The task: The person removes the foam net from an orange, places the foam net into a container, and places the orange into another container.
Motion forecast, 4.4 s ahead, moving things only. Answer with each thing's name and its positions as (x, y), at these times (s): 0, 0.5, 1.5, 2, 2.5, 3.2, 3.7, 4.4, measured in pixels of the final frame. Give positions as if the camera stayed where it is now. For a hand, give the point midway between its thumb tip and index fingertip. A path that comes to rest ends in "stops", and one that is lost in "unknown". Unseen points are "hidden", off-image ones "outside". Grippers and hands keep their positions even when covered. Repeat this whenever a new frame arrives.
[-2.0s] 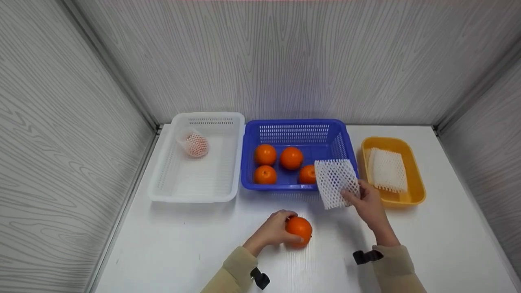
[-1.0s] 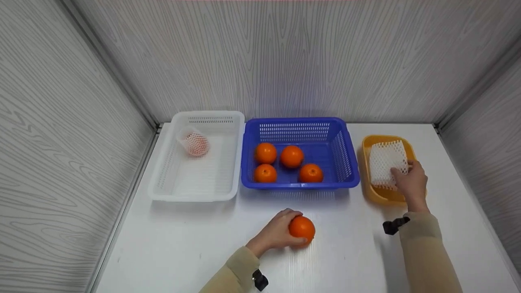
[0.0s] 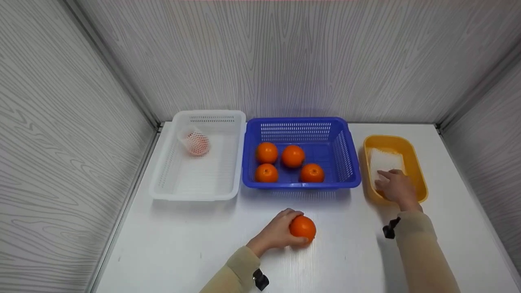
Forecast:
orange: (303, 230) (303, 231) (297, 219) (293, 197) (283, 163) (284, 152) (285, 163) (292, 172)
left hand: (302, 223) (304, 225) (297, 213) (294, 192) (283, 158) (285, 146) (285, 155) (289, 165)
right hand: (372, 172) (378, 168) (362, 167) (355, 169) stops

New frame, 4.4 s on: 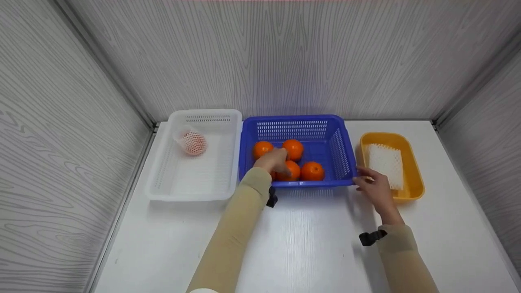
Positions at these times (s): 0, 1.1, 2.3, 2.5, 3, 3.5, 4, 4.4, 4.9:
orange: (194, 144) (194, 144) (194, 144) (195, 144) (194, 144) (191, 150) (192, 154) (193, 160) (196, 164)
white foam net: (190, 142) (190, 142) (194, 142) (195, 143) (194, 144) (192, 151) (193, 157) (194, 163) (198, 165)
left hand: (286, 163) (261, 155) (196, 139) (190, 137) (190, 139) (185, 145) (187, 155) stops
right hand: (350, 168) (340, 167) (265, 196) (258, 199) (244, 200) (234, 200) (231, 200) stops

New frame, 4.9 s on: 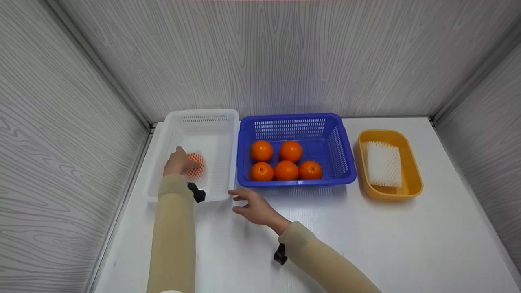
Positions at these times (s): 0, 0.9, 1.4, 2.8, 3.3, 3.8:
orange: (194, 164) (194, 162) (197, 150) (248, 177) (278, 203) (291, 210)
white foam net: (195, 166) (195, 165) (199, 153) (248, 183) (278, 209) (291, 216)
left hand: (186, 152) (194, 153) (197, 142) (246, 172) (275, 198) (289, 207)
right hand: (227, 197) (228, 197) (235, 193) (277, 183) (291, 194) (295, 203)

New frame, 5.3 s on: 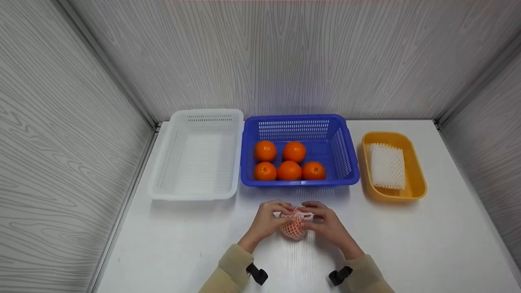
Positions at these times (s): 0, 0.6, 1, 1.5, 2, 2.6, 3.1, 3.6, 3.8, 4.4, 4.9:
white foam net: (295, 223) (298, 222) (298, 220) (299, 220) (296, 221) (295, 221) (297, 222) (297, 221) (297, 220) (299, 217) (302, 213)

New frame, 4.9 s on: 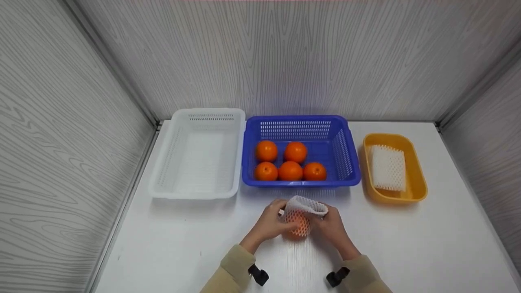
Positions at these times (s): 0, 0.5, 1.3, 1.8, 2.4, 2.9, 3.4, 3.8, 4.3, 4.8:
orange: (297, 226) (298, 230) (298, 229) (298, 229) (298, 229) (297, 229) (298, 229) (296, 228) (291, 214) (284, 194)
white foam net: (303, 213) (311, 201) (373, 169) (391, 163) (393, 164) (387, 165) (388, 164) (390, 164) stops
left hand: (295, 211) (298, 216) (297, 222) (297, 222) (297, 222) (296, 222) (297, 223) (297, 221) (292, 208) (283, 187)
right hand: (301, 206) (310, 195) (368, 162) (393, 153) (392, 151) (370, 162) (374, 159) (380, 154) (368, 158) (353, 164)

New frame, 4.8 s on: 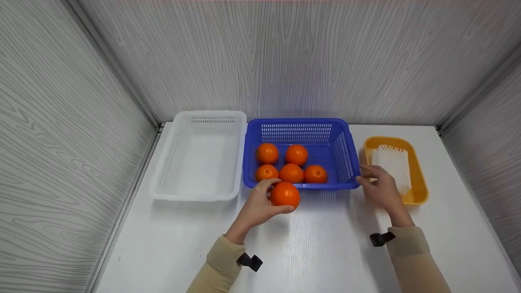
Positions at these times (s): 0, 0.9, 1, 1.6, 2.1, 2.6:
orange: (285, 197) (275, 148) (275, 147) (278, 147) (279, 154) (280, 156)
left hand: (284, 190) (273, 140) (273, 139) (278, 140) (281, 147) (282, 147)

